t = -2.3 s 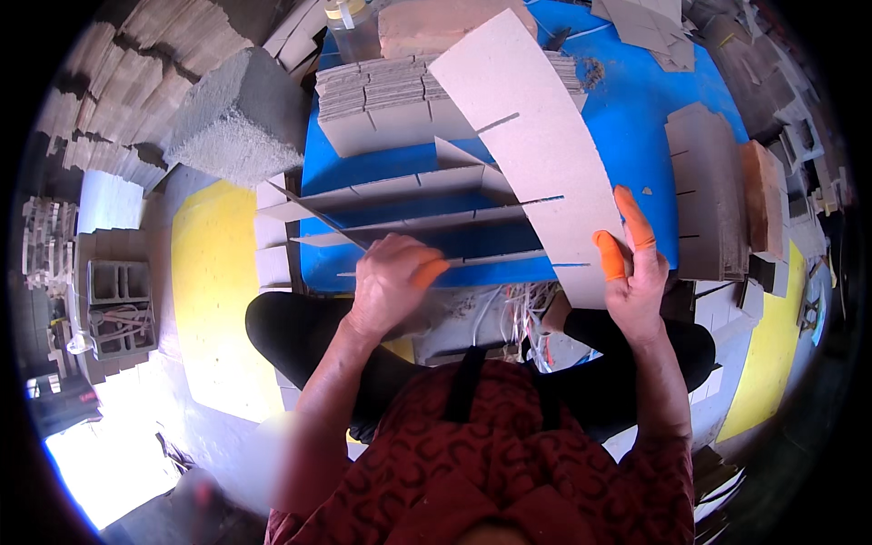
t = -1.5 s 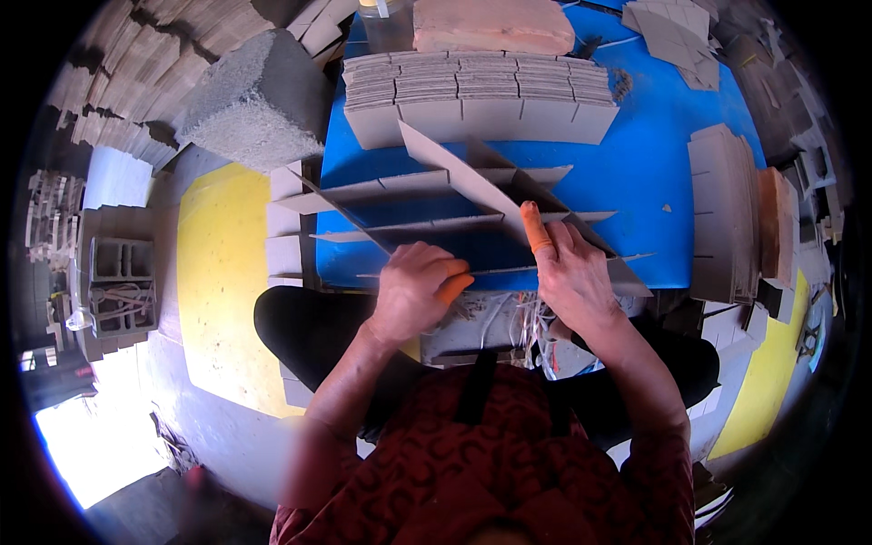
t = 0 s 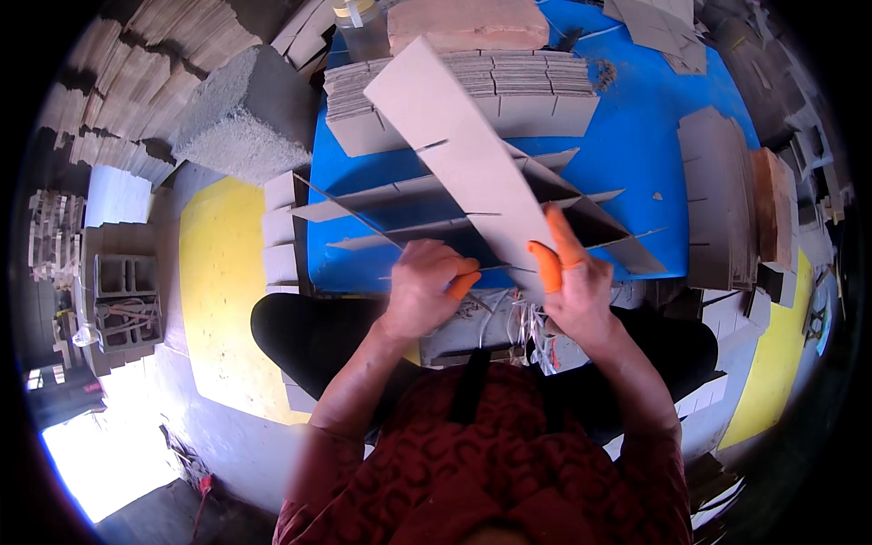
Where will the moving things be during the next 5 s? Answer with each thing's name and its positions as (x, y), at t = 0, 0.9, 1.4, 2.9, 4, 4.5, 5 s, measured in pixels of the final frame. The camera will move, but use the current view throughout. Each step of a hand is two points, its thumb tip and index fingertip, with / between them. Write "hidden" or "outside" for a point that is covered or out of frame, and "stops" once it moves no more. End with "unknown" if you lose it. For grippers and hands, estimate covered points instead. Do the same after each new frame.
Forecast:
cardboard divider grid: (456, 225) (459, 218) (310, 153) hidden hidden hidden hidden
three-slot cardboard strip: (474, 163) (438, 216) hidden hidden hidden hidden hidden
three-slot cardboard strip: hidden hidden hidden (522, 114) (489, 115) (463, 140) (453, 144)
long slotted cardboard strip: hidden hidden hidden (459, 113) (598, 169) (558, 189) (557, 192)
left hand: (472, 277)/(472, 268) (461, 301)/(486, 240) (256, 228)/(243, 210) (361, 121)/(363, 105) (453, 218)/(455, 213) (412, 166)/(409, 151) (399, 153)/(391, 143)
right hand: (538, 252)/(556, 206) (561, 209)/(566, 183) (706, 195)/(721, 169) (580, 169)/(567, 118) (526, 165)/(534, 105) (501, 190)/(493, 130) (500, 196)/(486, 134)

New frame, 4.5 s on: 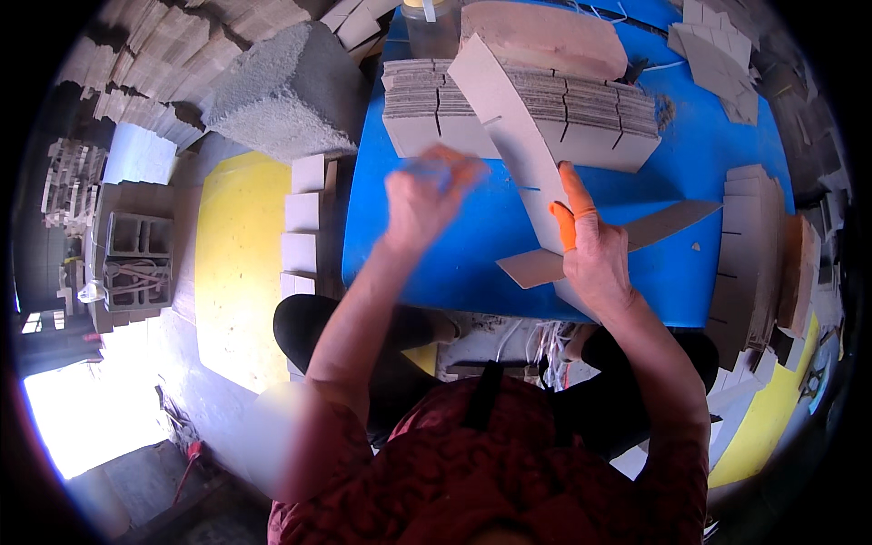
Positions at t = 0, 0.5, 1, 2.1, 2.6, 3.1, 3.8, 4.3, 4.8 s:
three-slot cardboard strip: (534, 170) (533, 175) (527, 188) (508, 240) (541, 262) (503, 296) (463, 276) stops
long slotted cardboard strip: (620, 240) (622, 245) (630, 248) (640, 250) (636, 261) (574, 273) (584, 286) (558, 302) (558, 302)
long slotted cardboard strip: hidden (574, 153) (599, 210) (592, 229) (615, 241) (576, 242) (596, 252) (615, 252) (598, 248)
long slotted cardboard strip: hidden hidden hidden (561, 190) (565, 196) (549, 206) (518, 222) stops
three-slot cardboard strip: hidden hidden hidden hidden hidden hidden (705, 227) (656, 215) (625, 202)
left hand: (472, 183)/(470, 166) (458, 166)/(452, 154) (458, 159)/(454, 149) (453, 216)/(443, 206) (419, 216)/(419, 203) (470, 272)/(466, 220) (563, 285)/(567, 275) (580, 287)/(585, 252) (558, 229)/(559, 207)
right hand: (560, 226)/(569, 168) (559, 234)/(566, 175) (566, 246)/(569, 199) (547, 267)/(532, 226) (527, 301)/(528, 247) (742, 269)/(767, 246) (724, 260)/(744, 216) (679, 254)/(697, 207) (642, 245)/(658, 200)

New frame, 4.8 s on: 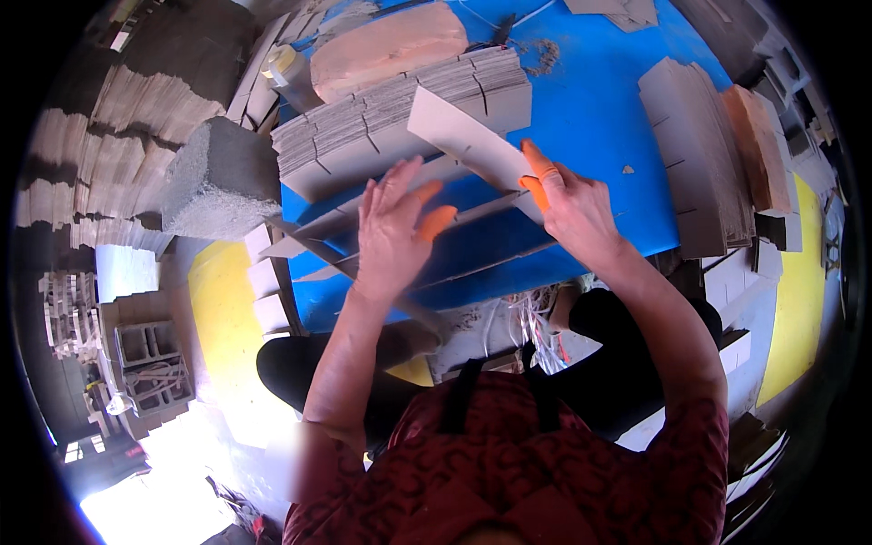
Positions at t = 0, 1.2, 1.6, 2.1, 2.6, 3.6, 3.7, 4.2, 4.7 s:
long slotted cardboard strip: (477, 268) (477, 268) (477, 268) (477, 268) (457, 295) (472, 291) (475, 289) (492, 275) (443, 298)
long slotted cardboard strip: (463, 218) (413, 258) stops
three-slot cardboard strip: (497, 161) (520, 195) stops
three-slot cardboard strip: hidden hidden (702, 99) (489, 163) (440, 202) (454, 233) (459, 233) (453, 220) (453, 220)
left hand: (445, 215)/(438, 194) (401, 258)/(395, 237) (460, 206)/(452, 154) (390, 296)/(379, 274) (413, 323)/(401, 306) (414, 314)/(407, 304) (414, 314)/(407, 304) (435, 303)/(431, 292) (461, 323)/(465, 289)
right hand: (545, 193)/(530, 142) (670, 155)/(680, 129) (730, 147)/(737, 131) (574, 223)/(563, 172) (525, 245)/(489, 195) (561, 301)/(522, 255) (557, 303)/(523, 262) (730, 184)/(729, 156) (555, 288)/(559, 251)

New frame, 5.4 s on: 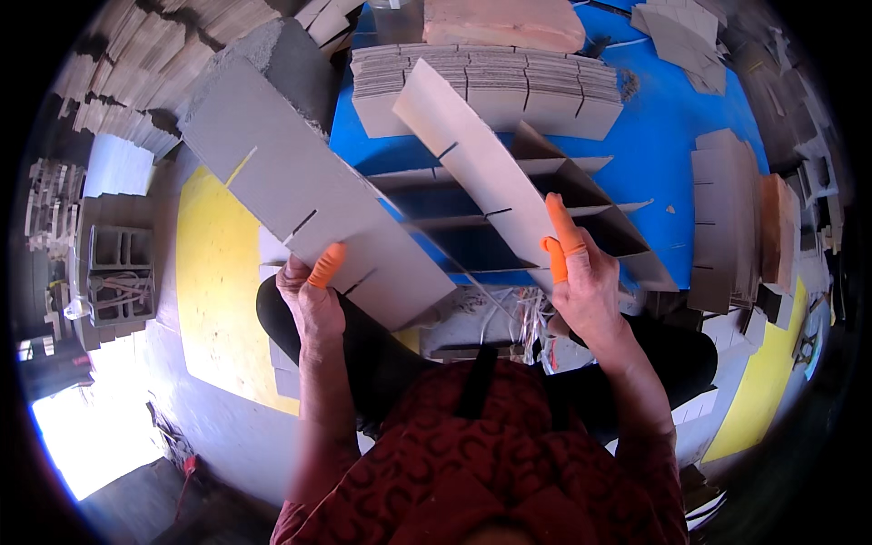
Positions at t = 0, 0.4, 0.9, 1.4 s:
three-slot cardboard strip: (490, 177) (476, 184) (467, 202) hidden
three-slot cardboard strip: (313, 198) (314, 199) (317, 198) (420, 180)
left hand: (326, 254)/(324, 244) (311, 263)/(325, 238) (314, 269)/(331, 235) (446, 282)/(441, 246)
right hand: (564, 267)/(561, 201) (544, 260)/(530, 196) (526, 262)/(507, 205) (495, 237)/(502, 194)

